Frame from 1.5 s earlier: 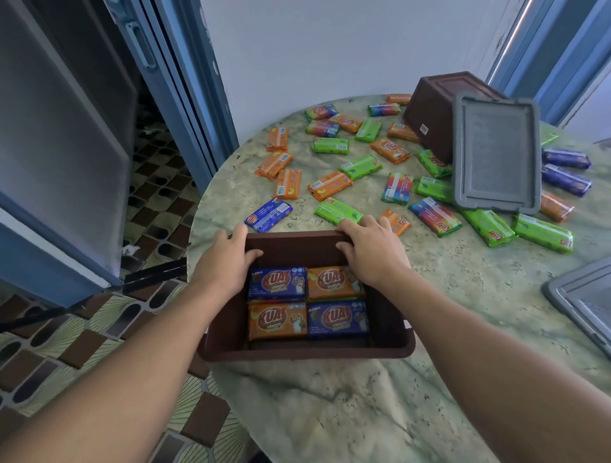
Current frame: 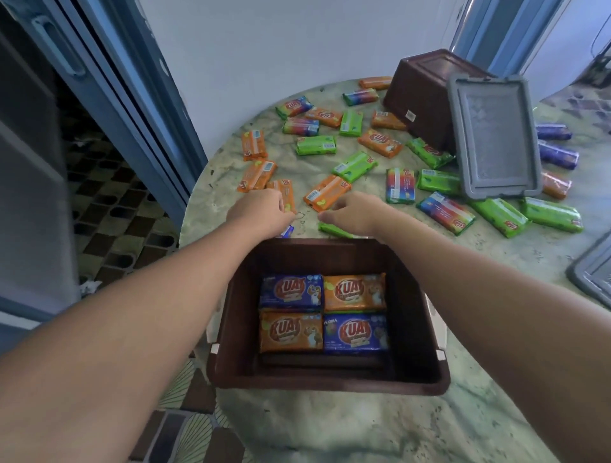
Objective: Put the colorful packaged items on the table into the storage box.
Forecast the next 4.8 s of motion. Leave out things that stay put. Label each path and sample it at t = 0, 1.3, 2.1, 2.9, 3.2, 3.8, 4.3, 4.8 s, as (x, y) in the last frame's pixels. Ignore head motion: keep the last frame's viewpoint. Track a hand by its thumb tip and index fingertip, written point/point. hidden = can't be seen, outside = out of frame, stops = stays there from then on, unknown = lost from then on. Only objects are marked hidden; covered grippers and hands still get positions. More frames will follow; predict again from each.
blue soap packet: (284, 230) (299, 260) (298, 323) (299, 315) (301, 326) stops
green soap packet: (337, 228) (342, 246) (342, 314) (344, 320) (344, 321) (343, 319) (355, 327) (350, 325)
left hand: (292, 213)/(275, 216) (308, 287)/(286, 244) (310, 349)/(302, 304) (314, 343)/(311, 289) (303, 355)/(309, 308) (306, 348)/(312, 299) (304, 360)/(309, 312) (307, 359)/(310, 309)
right hand: (318, 212)/(336, 215) (329, 271)/(359, 234) (343, 340)/(340, 293) (343, 349)/(340, 293) (344, 348)/(340, 293) (343, 351)/(343, 295) (351, 323)/(341, 298) (345, 327)/(343, 303)

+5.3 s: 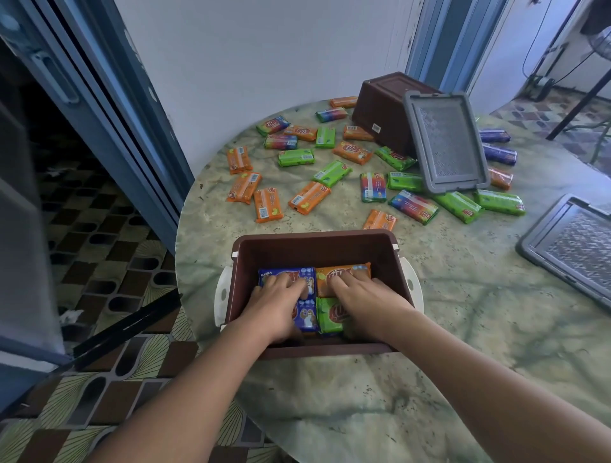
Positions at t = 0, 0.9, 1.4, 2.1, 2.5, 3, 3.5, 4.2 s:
brown storage box with white handles: (318, 294) (316, 297) (307, 265) (303, 253) stops
blue soap packet: (296, 316) (277, 271) stops
green soap packet: (338, 315) (333, 293) stops
orange soap packet: (309, 198) (309, 198) (309, 198) (309, 198) (309, 198) (318, 196) (323, 189) (292, 213)
orange soap packet: (379, 221) (379, 221) (379, 221) (379, 221) (377, 218) (375, 213) (358, 193) (322, 222)
left hand: (308, 340)/(306, 298) (247, 253)/(233, 260) (250, 221)/(238, 223) (274, 217)/(276, 188) (320, 189)/(311, 193) (329, 201)/(313, 179) (328, 205)/(312, 180) (292, 233)/(292, 189)
right hand: (341, 322)/(331, 286) (383, 253)/(386, 247) (378, 238)/(381, 232) (359, 216)/(386, 206) (354, 192)/(373, 201) (362, 222)/(391, 204) (347, 204)/(375, 192) (312, 241)/(334, 205)

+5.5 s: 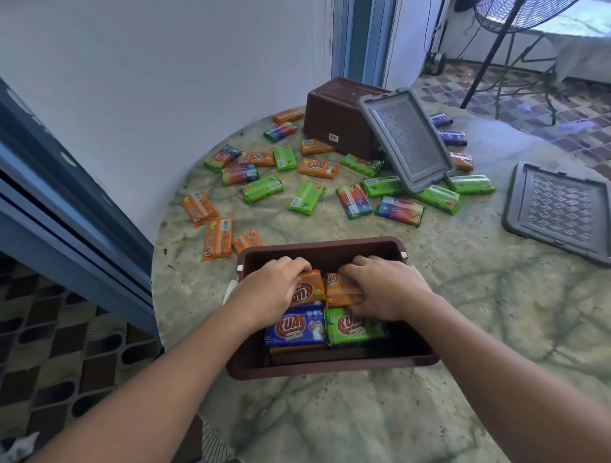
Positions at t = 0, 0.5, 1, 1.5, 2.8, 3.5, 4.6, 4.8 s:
left hand: (302, 276)/(311, 264) (303, 294)/(306, 273) (302, 288)/(305, 271) (314, 290)/(311, 268) (285, 299)/(287, 279) (303, 285)/(299, 281) (230, 230)/(206, 218) (233, 234)/(206, 220)
right hand: (345, 304)/(336, 265) (336, 286)/(340, 275) (338, 266)/(333, 262) (343, 298)/(331, 265) (342, 296)/(333, 264) (329, 274)/(331, 261) (241, 257)/(262, 231) (244, 252)/(265, 234)

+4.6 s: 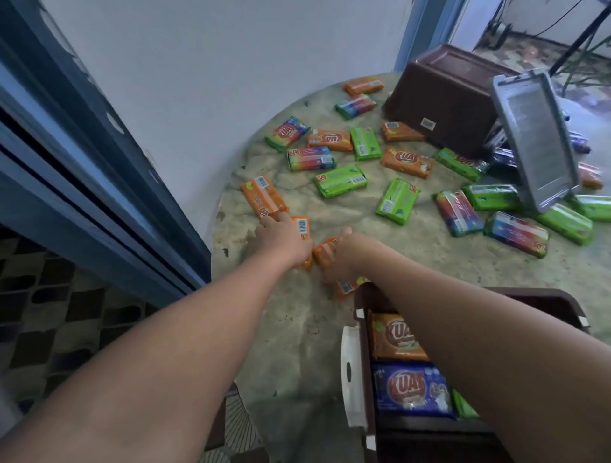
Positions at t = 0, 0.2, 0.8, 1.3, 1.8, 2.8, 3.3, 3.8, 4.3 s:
orange soap packet: (297, 239) (298, 240) (331, 202) (449, 380) (449, 390) (430, 389) (432, 393) (428, 391) (428, 387)
orange soap packet: (336, 264) (341, 260) (416, 204) (491, 381) (479, 382) (486, 393) (497, 375) (484, 394) (482, 387)
left hand: (309, 237)/(277, 216) (311, 241)/(277, 218) (357, 217)/(315, 185) (454, 421)/(449, 360) (461, 414)/(447, 379) (440, 414)/(447, 364) (444, 415)/(450, 364) (442, 423)/(450, 363) (438, 413)/(448, 361)
right hand: (324, 274)/(345, 240) (328, 267)/(348, 243) (405, 231)/(436, 188) (509, 420)/(496, 351) (503, 419)/(484, 355) (515, 440)/(494, 364) (515, 370)/(502, 352) (492, 400)/(473, 355) (496, 421)/(473, 362)

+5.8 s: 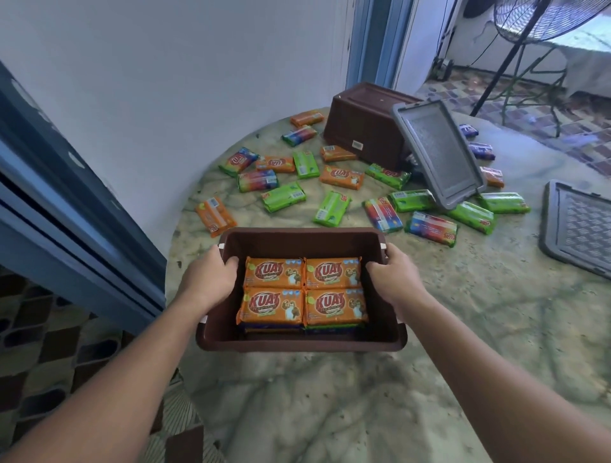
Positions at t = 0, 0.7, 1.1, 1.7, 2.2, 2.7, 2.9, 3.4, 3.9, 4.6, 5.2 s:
brown storage box with white handles: (302, 289) (256, 262) (249, 261) stops
orange soap packet: (216, 216) (216, 216) (219, 216) (224, 216) (227, 206) (226, 166) (230, 195) (243, 243) (249, 237) (244, 247) (240, 245)
green soap packet: (284, 197) (284, 197) (284, 197) (274, 197) (279, 204) (271, 164) (280, 189) (282, 244) (285, 248) (284, 248) (282, 243)
left hand: (234, 253)/(227, 260) (195, 229)/(182, 227) (218, 210)/(207, 196) (196, 215)/(222, 202) (216, 217)/(215, 196) (224, 177)/(211, 148) (227, 210)/(217, 173) (241, 255)/(243, 217) (236, 234)/(241, 229) (238, 255)/(247, 234) (241, 246)/(244, 233)
right hand: (372, 262)/(367, 252) (320, 239)/(318, 231) (303, 223)/(325, 199) (278, 201)/(269, 183) (280, 208)/(279, 188) (252, 173)/(278, 151) (260, 201)/(285, 169) (270, 256)/(275, 217) (272, 257)/(276, 221) (272, 258)/(276, 221) (278, 223)/(284, 223)

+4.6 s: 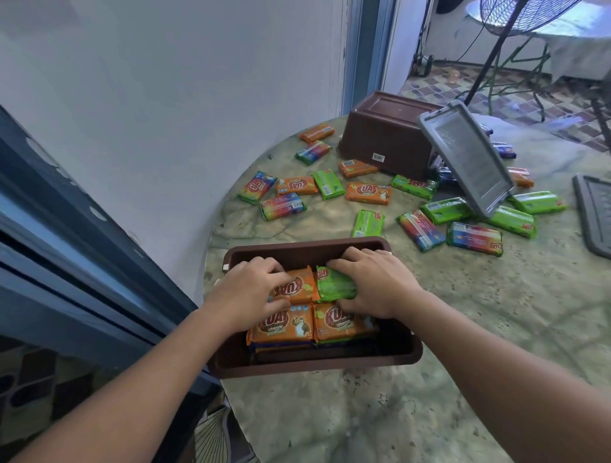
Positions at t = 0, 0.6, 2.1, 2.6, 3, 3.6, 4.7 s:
brown storage box with white handles: (313, 307) (313, 307) (313, 307) (313, 307) (313, 307) (310, 303) (297, 267)
orange soap packet: (291, 286) (288, 285) (280, 279) (284, 289) (286, 285) (281, 284) (281, 284)
left hand: (294, 300)/(296, 273) (298, 291)/(293, 274) (268, 269)/(259, 246) (288, 299)/(276, 281) (293, 294)/(279, 276) (255, 252)/(245, 242) (273, 211)/(278, 203)
right hand: (331, 299)/(325, 256) (337, 262)/(336, 258) (329, 295)/(324, 262) (331, 298)/(322, 264) (326, 291)/(325, 265) (346, 251)/(351, 239) (345, 224)/(356, 230)

